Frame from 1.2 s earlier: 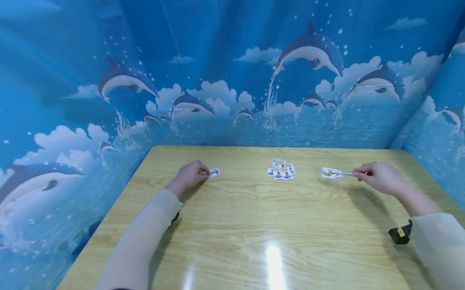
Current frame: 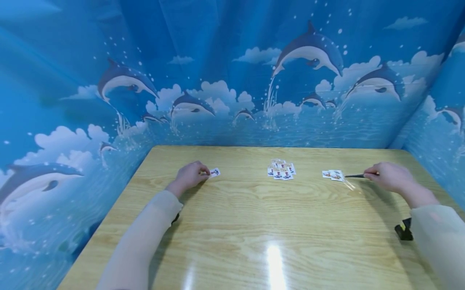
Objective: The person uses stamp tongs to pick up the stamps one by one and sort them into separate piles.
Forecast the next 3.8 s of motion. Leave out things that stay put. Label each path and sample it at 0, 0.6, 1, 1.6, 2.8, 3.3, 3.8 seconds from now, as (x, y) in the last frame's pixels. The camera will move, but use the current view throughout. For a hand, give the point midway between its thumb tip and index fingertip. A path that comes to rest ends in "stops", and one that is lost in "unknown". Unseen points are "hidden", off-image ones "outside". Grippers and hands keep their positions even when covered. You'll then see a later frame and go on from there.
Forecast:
metal stamp tongs: (359, 176) (336, 169) (292, 166) (243, 170) (226, 171) (228, 170) (250, 173)
white stamp with blue figure: (214, 172) (214, 172) (214, 172) (214, 172) (214, 172) (215, 172) (234, 173)
left hand: (209, 176) (209, 176) (209, 176) (208, 174) (208, 175) (209, 175) (224, 177)
right hand: (365, 176) (341, 168) (295, 166) (245, 171) (228, 171) (230, 170) (254, 173)

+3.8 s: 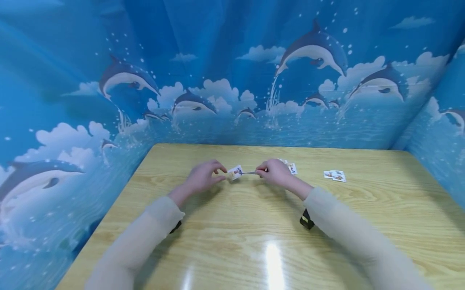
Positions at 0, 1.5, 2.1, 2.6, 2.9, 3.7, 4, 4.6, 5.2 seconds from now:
metal stamp tongs: (251, 172) (278, 203) (276, 201) (274, 206) (274, 205) (274, 201) (274, 202) (301, 179) (311, 172)
white stamp with blue figure: (235, 172) (262, 202) (263, 205) (261, 207) (260, 207) (259, 207) (259, 207) (285, 183) (296, 178)
left hand: (226, 176) (255, 206) (254, 205) (257, 207) (257, 208) (256, 207) (257, 207) (247, 196) (225, 189)
right hand: (255, 172) (281, 203) (280, 200) (278, 205) (278, 204) (278, 201) (278, 201) (306, 180) (314, 172)

